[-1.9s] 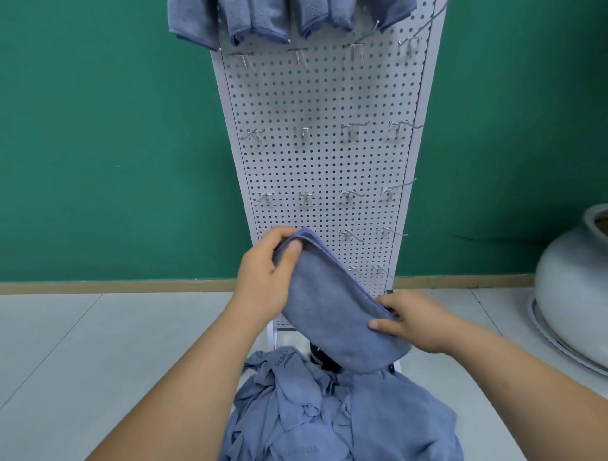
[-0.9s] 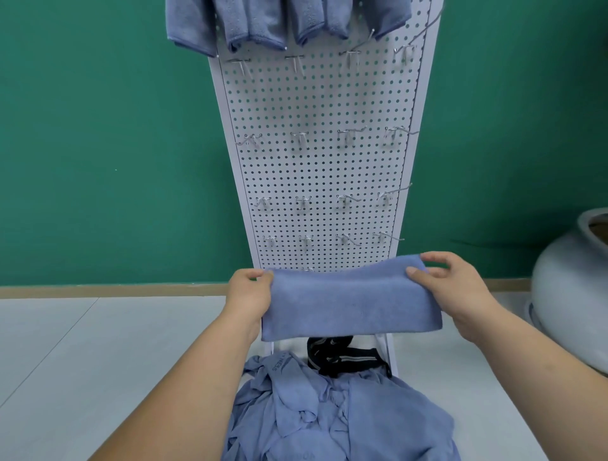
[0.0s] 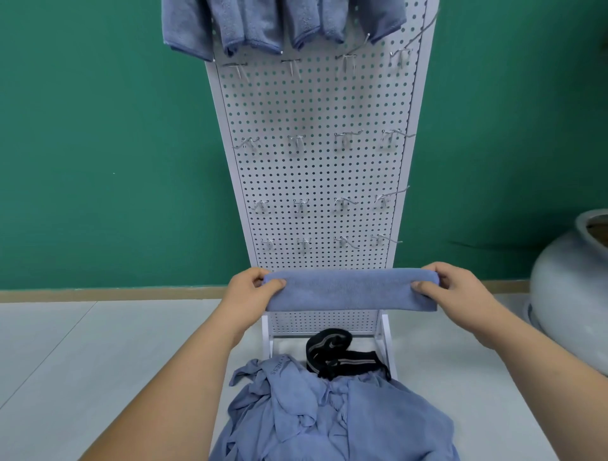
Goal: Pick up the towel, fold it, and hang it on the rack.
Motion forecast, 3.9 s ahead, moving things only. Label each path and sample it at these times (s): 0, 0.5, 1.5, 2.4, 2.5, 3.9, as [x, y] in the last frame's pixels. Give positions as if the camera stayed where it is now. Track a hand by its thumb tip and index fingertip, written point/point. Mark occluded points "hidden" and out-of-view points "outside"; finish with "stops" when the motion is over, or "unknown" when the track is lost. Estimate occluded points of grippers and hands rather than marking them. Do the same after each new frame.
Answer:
blue towel: [350, 289] [355, 288] [360, 268] outside outside [434, 29]
left hand: [282, 280]/[280, 285] [288, 277]/[278, 281] [352, 280]/[354, 252] outside outside [366, 286]/[359, 262]
right hand: [419, 284]/[419, 288] [414, 277]/[422, 281] [384, 273]/[376, 250] outside outside [399, 267]/[397, 242]

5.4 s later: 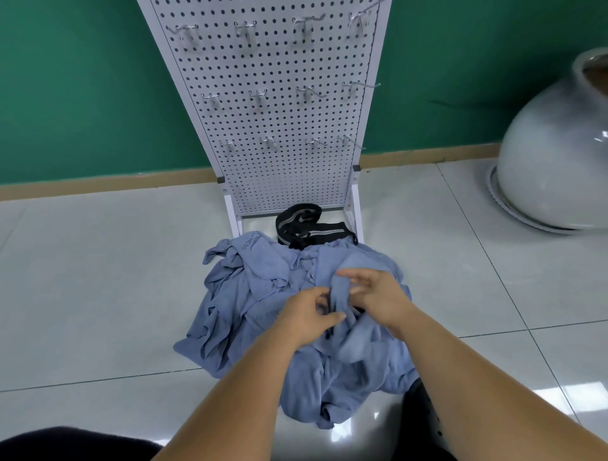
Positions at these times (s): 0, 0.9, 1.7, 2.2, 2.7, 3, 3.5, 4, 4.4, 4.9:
blue towel with Yoga Fitness print: [350, 318] [307, 223] [293, 212] [302, 216] [279, 206] [280, 206] [305, 211] [284, 206] [289, 172] [289, 211]
left hand: [344, 314]/[336, 296] [308, 143]/[291, 139] [289, 146]/[281, 159] [287, 165]/[281, 160] [232, 146]/[226, 153] [186, 145]/[169, 160] [279, 155]/[282, 148] [222, 136]/[222, 143] [183, 131]/[188, 137] [234, 144]/[237, 128]
right hand: [359, 303]/[340, 280] [316, 147]/[333, 125] [314, 143]/[320, 157] [289, 154]/[295, 157] [294, 148]/[304, 157] [340, 142]/[345, 147] [282, 142]/[286, 150] [333, 148]/[327, 153] [366, 135]/[359, 139] [312, 157]/[294, 139]

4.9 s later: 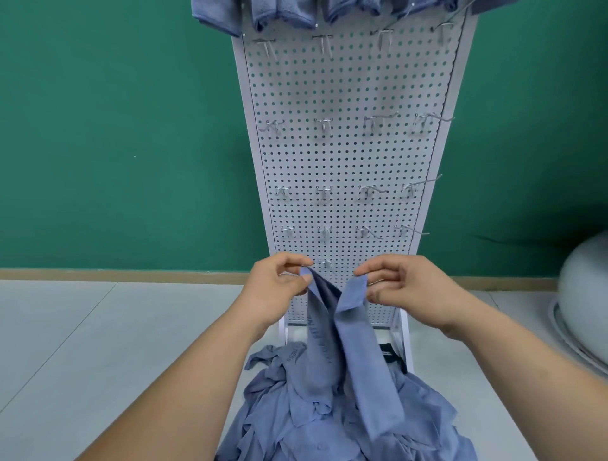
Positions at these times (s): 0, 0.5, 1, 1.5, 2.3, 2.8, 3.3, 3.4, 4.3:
blue towel with Yoga Fitness print: [350, 342] [333, 342] [346, 349] [348, 350] [327, 305] [341, 325] [349, 284] [349, 285] [344, 315]
left hand: [308, 277]/[312, 265] [334, 278]/[337, 268] [338, 291]/[337, 272] [333, 286]/[336, 287] [260, 264]/[262, 266] [263, 265]/[264, 267] [263, 246]/[269, 254] [261, 242]/[266, 252] [342, 272]/[342, 267]
right hand: [374, 297]/[359, 281] [349, 284]/[362, 286] [349, 289]/[345, 287] [344, 295]/[349, 293] [408, 270]/[414, 272] [417, 275]/[420, 272] [433, 248]/[424, 257] [434, 242]/[423, 250] [354, 268]/[352, 264]

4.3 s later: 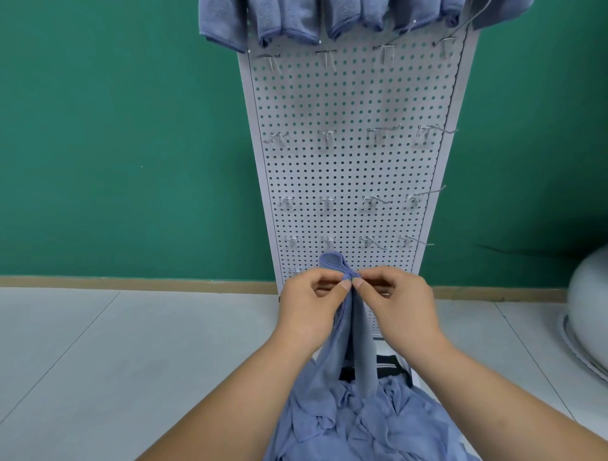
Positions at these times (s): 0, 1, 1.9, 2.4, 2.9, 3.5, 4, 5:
blue towel with Yoga Fitness print: [348, 328] [340, 332] [332, 359] [333, 326] [311, 328] [325, 321] [344, 288] [349, 300]
left hand: [345, 283]/[345, 278] [311, 290]/[314, 287] [345, 289]/[344, 291] [316, 259]/[320, 256] [328, 283]/[332, 284] [257, 261]/[263, 268] [252, 250]/[258, 261] [278, 290]/[286, 278]
right hand: [357, 280]/[356, 276] [381, 298]/[383, 295] [351, 305]/[365, 309] [361, 351]/[378, 341] [344, 348]/[342, 296] [383, 347]/[391, 349] [414, 253]/[409, 266] [416, 281]/[421, 272]

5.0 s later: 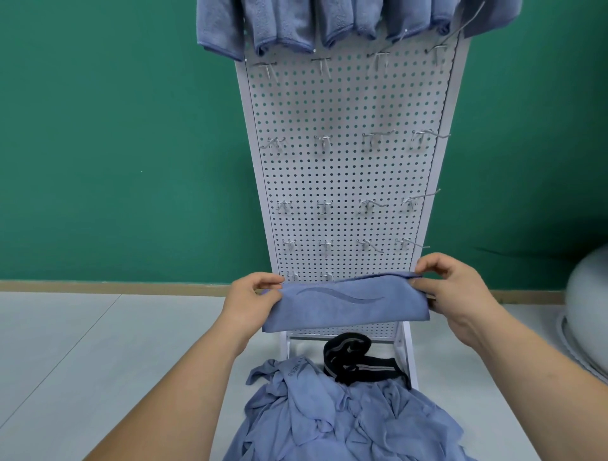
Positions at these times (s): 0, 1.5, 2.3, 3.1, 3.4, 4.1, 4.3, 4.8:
blue towel with Yoga Fitness print: [346, 302] [347, 291] [306, 255] [243, 54] [253, 58] [264, 94] stops
left hand: [275, 293]/[283, 281] [282, 277]/[269, 285] [298, 265]/[297, 234] [201, 85]/[211, 41] [216, 78]/[236, 56] [257, 216]/[251, 189] [288, 314]/[284, 285] outside/[329, 430]
right hand: [412, 284]/[416, 275] [402, 277]/[412, 279] [316, 255]/[313, 229] [268, 60]/[260, 30] [276, 67]/[267, 55] [289, 204]/[296, 168] [323, 304]/[317, 274] outside/[391, 452]

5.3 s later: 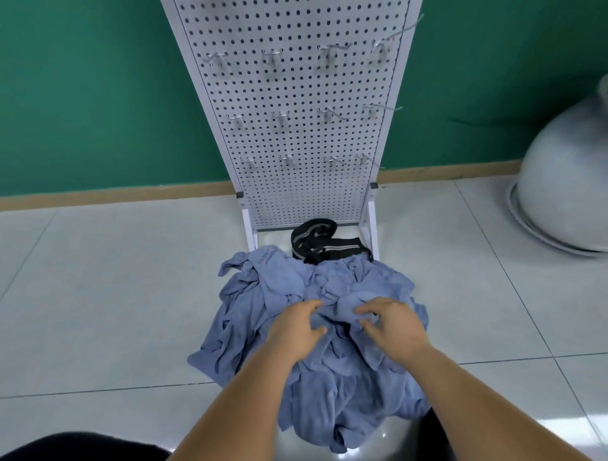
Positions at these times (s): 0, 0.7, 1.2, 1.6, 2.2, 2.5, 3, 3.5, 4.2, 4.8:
blue towel: [344, 328] [313, 242] [321, 239] [333, 239] [334, 207] [334, 217] [324, 242] [309, 203] [328, 239] [315, 241]
left hand: [326, 326]/[322, 299] [335, 167]/[324, 184] [319, 188]/[300, 182] [268, 190]/[275, 190] [208, 195]/[215, 203] [259, 164]/[264, 163] [288, 160]/[292, 161] [218, 151]/[223, 155] [305, 171]/[301, 149] [311, 172]/[311, 158]
right hand: [364, 321]/[355, 313] [346, 194]/[350, 156] [341, 176]/[340, 195] [368, 155]/[369, 169] [424, 139]/[422, 150] [371, 150]/[376, 165] [336, 176]/[346, 184] [387, 173]/[387, 178] [320, 176]/[325, 178] [320, 174]/[328, 162]

